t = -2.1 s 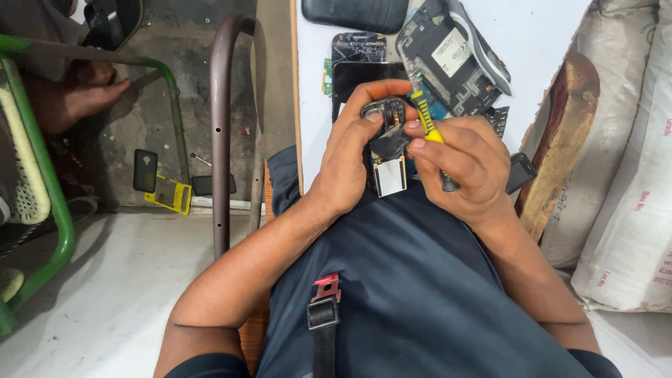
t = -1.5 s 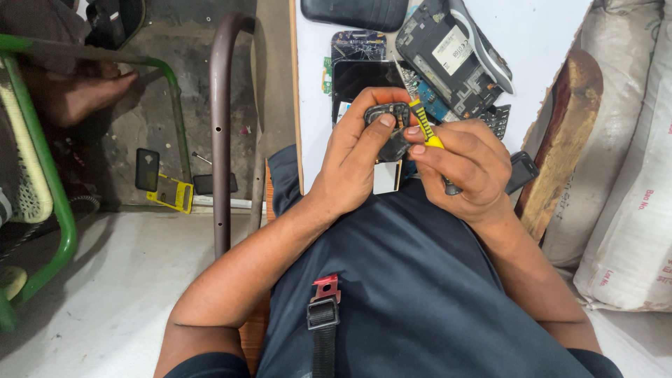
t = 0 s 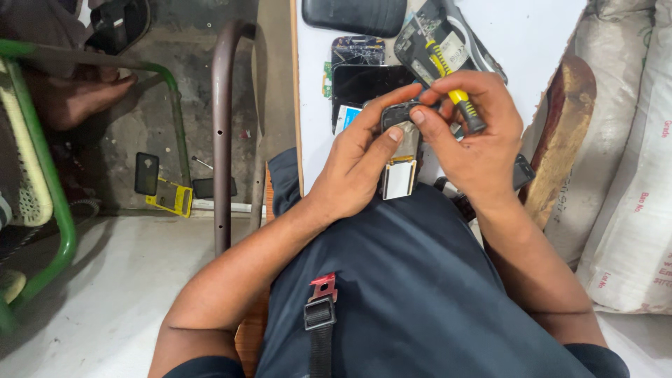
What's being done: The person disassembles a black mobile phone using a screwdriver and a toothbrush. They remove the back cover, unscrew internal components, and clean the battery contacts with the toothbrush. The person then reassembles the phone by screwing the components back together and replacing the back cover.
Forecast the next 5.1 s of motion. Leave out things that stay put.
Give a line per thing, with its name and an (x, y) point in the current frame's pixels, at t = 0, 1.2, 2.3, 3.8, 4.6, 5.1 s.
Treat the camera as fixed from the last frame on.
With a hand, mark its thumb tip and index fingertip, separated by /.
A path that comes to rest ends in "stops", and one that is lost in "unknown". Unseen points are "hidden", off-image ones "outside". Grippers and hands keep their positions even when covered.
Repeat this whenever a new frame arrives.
partly disassembled black phone: (401, 149) (371, 122) (370, 123) (400, 146) (405, 148) (421, 142)
yellow and black screwdriver: (447, 76) (413, 124) (416, 129) (452, 79) (457, 110) (480, 95)
left hand: (399, 129)/(415, 87) (355, 101)/(354, 58) (366, 110)/(358, 53) (402, 140)/(404, 77) (417, 160)/(414, 134) (414, 162)/(416, 124)
right hand: (418, 110)/(439, 91) (370, 186)/(397, 139) (383, 176)/(412, 149) (421, 127)/(452, 97) (432, 150)/(471, 123) (448, 139)/(484, 101)

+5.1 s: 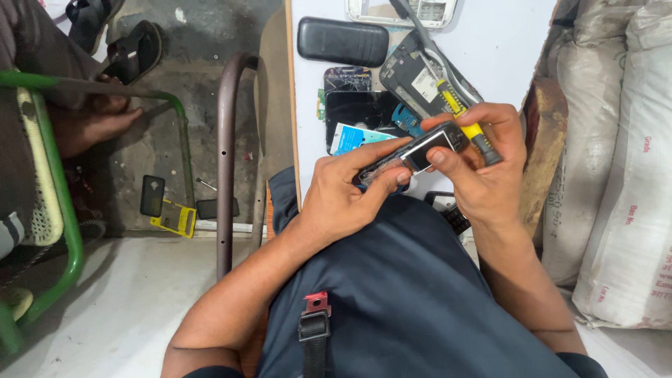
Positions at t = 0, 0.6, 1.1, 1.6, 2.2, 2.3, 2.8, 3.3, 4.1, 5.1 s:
partly disassembled black phone: (411, 156) (428, 157) (422, 165) (375, 153) (363, 138) (371, 143) (372, 148) (374, 158) (379, 170) (378, 197)
yellow and black screwdriver: (462, 113) (479, 114) (473, 132) (421, 156) (465, 147) (469, 161) (472, 176) (447, 170) (431, 137) (418, 182)
left hand: (404, 175)/(405, 140) (404, 188)/(402, 151) (399, 184)/(400, 156) (371, 140)/(368, 105) (363, 139)/(366, 113) (370, 144)/(372, 114) (377, 153)/(373, 106) (397, 168)/(388, 128) (396, 178)/(382, 136) (381, 209)/(385, 175)
right hand: (435, 153)/(466, 119) (455, 155)/(486, 126) (453, 170)/(478, 140) (395, 193)/(415, 171) (476, 166)/(455, 159) (496, 171)/(474, 141) (478, 181)/(451, 147) (471, 174)/(431, 157) (411, 166)/(412, 137) (387, 203)/(394, 181)

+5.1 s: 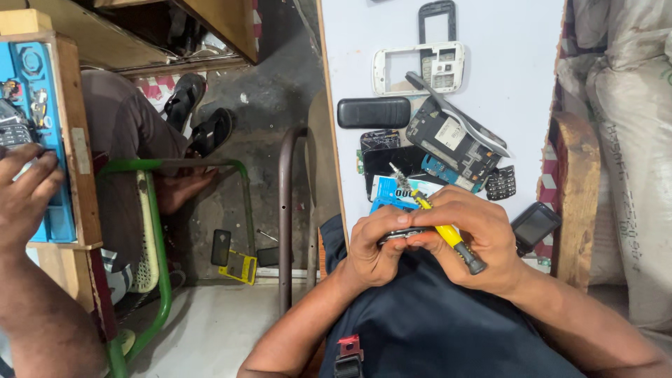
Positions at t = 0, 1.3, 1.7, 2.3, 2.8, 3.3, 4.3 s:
partly disassembled black phone: (402, 234) (408, 233) (397, 226) (392, 229) (397, 249) (401, 238) (384, 194)
yellow and black screwdriver: (436, 218) (497, 253) (456, 264) (459, 231) (439, 246) (451, 222) (451, 205)
left hand: (406, 245)/(407, 214) (427, 241)/(426, 202) (405, 230)/(413, 198) (392, 228)/(404, 196) (414, 259)/(413, 214) (387, 233)/(411, 190) (328, 171)/(356, 145)
right hand: (410, 239)/(414, 219) (490, 250)/(458, 237) (442, 257)/(427, 244) (442, 242)/(440, 217) (417, 249)/(413, 231) (421, 239)/(421, 211) (412, 237)/(426, 195)

